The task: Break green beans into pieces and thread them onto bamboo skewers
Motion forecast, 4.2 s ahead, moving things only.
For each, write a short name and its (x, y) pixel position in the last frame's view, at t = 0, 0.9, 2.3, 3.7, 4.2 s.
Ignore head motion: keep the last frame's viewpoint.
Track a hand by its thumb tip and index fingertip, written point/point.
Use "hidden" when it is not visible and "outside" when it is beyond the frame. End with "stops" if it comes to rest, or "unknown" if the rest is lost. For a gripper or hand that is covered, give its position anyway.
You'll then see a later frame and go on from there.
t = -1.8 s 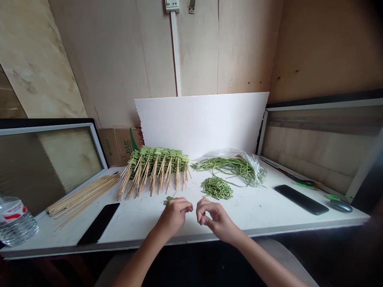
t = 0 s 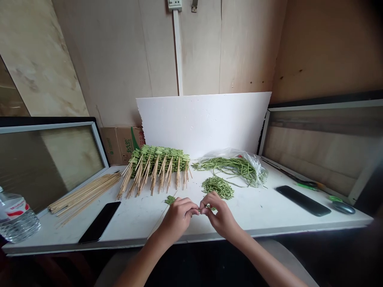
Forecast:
left hand: (195, 208)/(200, 215) (195, 207)/(199, 209) (196, 209)/(200, 197) (188, 194)/(190, 201) (195, 200)/(194, 199)
right hand: (203, 205)/(202, 212) (201, 206)/(199, 210) (199, 207)/(198, 207) (211, 200)/(212, 204) (197, 209)/(197, 208)

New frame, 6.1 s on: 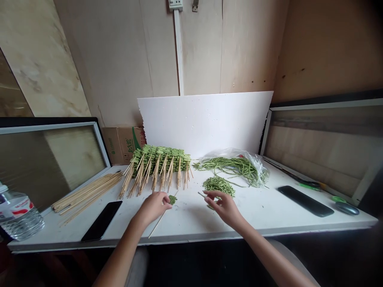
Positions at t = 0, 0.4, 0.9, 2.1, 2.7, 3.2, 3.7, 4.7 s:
bamboo skewer with green bean pieces: (171, 202) (170, 204) (165, 199) (197, 190) (199, 191) (200, 193) (200, 192) (205, 196)
short green bean piece: (202, 195) (204, 194) (207, 193) (221, 179) (221, 179) (223, 181) (223, 180) hidden
left hand: (173, 207)/(170, 204) (165, 215)/(163, 215) (158, 200)/(158, 206) (185, 197)/(187, 199) (187, 198)/(190, 201) (187, 199)/(190, 202) (186, 197)/(191, 199) (190, 200)/(192, 203)
right hand: (206, 198)/(203, 196) (208, 195)/(205, 194) (211, 193)/(208, 192) (225, 181)/(219, 181) (226, 181)/(221, 180) (225, 181)/(221, 183) (225, 183)/(221, 183) (217, 189)/(215, 190)

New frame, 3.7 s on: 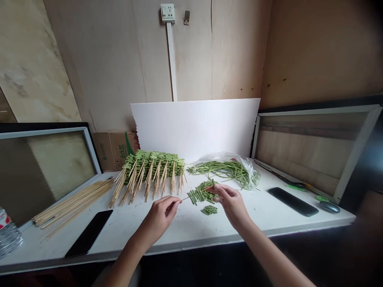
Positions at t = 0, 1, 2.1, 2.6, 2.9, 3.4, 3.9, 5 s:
right hand: (216, 187)/(212, 187) (209, 194)/(207, 194) (218, 184)/(213, 184) (217, 185)/(212, 185) (216, 187)/(212, 186) (215, 187)/(212, 186) (207, 194)/(206, 195) (216, 185)/(211, 186)

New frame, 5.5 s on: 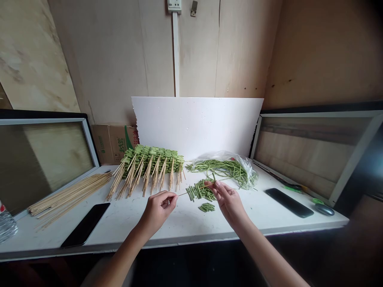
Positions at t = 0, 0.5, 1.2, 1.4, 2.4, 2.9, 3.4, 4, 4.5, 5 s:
bamboo skewer with green bean pieces: (190, 193) (190, 193) (191, 193) (190, 194) (192, 193) (185, 187) (181, 185) (187, 190) (185, 192) (187, 196)
short green bean piece: (214, 179) (213, 181) (213, 179) (213, 181) (205, 189) (201, 193) (187, 203) (190, 205) (211, 187) (209, 188)
left hand: (176, 198)/(178, 201) (176, 199)/(178, 203) (176, 199)/(179, 203) (177, 199)/(179, 203) (177, 199)/(180, 202) (176, 195)/(177, 198) (185, 198)/(185, 201) (188, 202)/(188, 207) (177, 197)/(179, 203) (178, 199)/(178, 209)
right hand: (217, 182)/(211, 184) (216, 183)/(212, 184) (217, 182)/(213, 184) (216, 184)/(212, 184) (206, 193)/(204, 187) (206, 192)/(204, 186) (191, 207)/(188, 205) (191, 204)/(189, 207) (213, 186)/(211, 186) (212, 187)/(209, 185)

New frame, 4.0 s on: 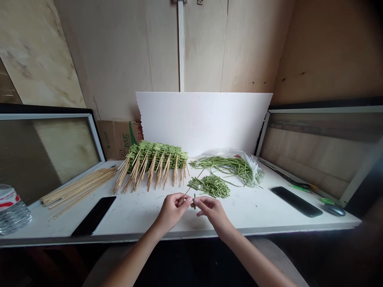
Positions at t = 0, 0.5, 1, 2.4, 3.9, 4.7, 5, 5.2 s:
short green bean piece: (194, 201) (216, 184) (214, 184) (210, 187) hidden hidden hidden hidden
short green bean piece: hidden hidden hidden hidden (214, 201) (214, 185) stops
left hand: (193, 198)/(192, 203) (182, 192)/(183, 199) (183, 194)/(183, 204) (185, 197)/(188, 202) (180, 192)/(179, 196) (182, 195)/(180, 200) stops
right hand: (196, 199)/(193, 203) (219, 182)/(216, 183) (217, 183)/(213, 182) (215, 185)/(211, 186) (211, 201)/(210, 202) (217, 184)/(213, 183) (215, 185)/(211, 185) (215, 185)/(210, 186)

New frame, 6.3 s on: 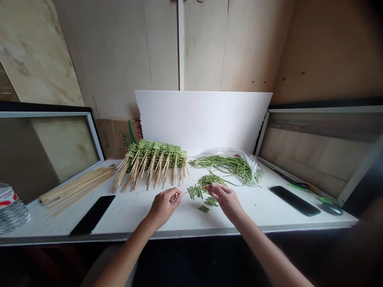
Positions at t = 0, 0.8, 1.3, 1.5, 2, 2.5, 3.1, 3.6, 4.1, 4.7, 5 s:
bamboo skewer with green bean pieces: (190, 192) (192, 193) (193, 193) (186, 185) (186, 187) (186, 188) (190, 190) stops
short green bean piece: (211, 187) (208, 189) (205, 193) hidden hidden hidden hidden hidden hidden hidden hidden
short green bean piece: hidden hidden hidden hidden (208, 206) (207, 199) (214, 183) (212, 184) stops
right hand: (214, 184)/(210, 185) (212, 185)/(208, 187) (206, 190)/(203, 191) (205, 195)/(202, 194) (206, 206)/(206, 211) (206, 199)/(204, 201) (216, 181)/(211, 182) (215, 183)/(210, 183) stops

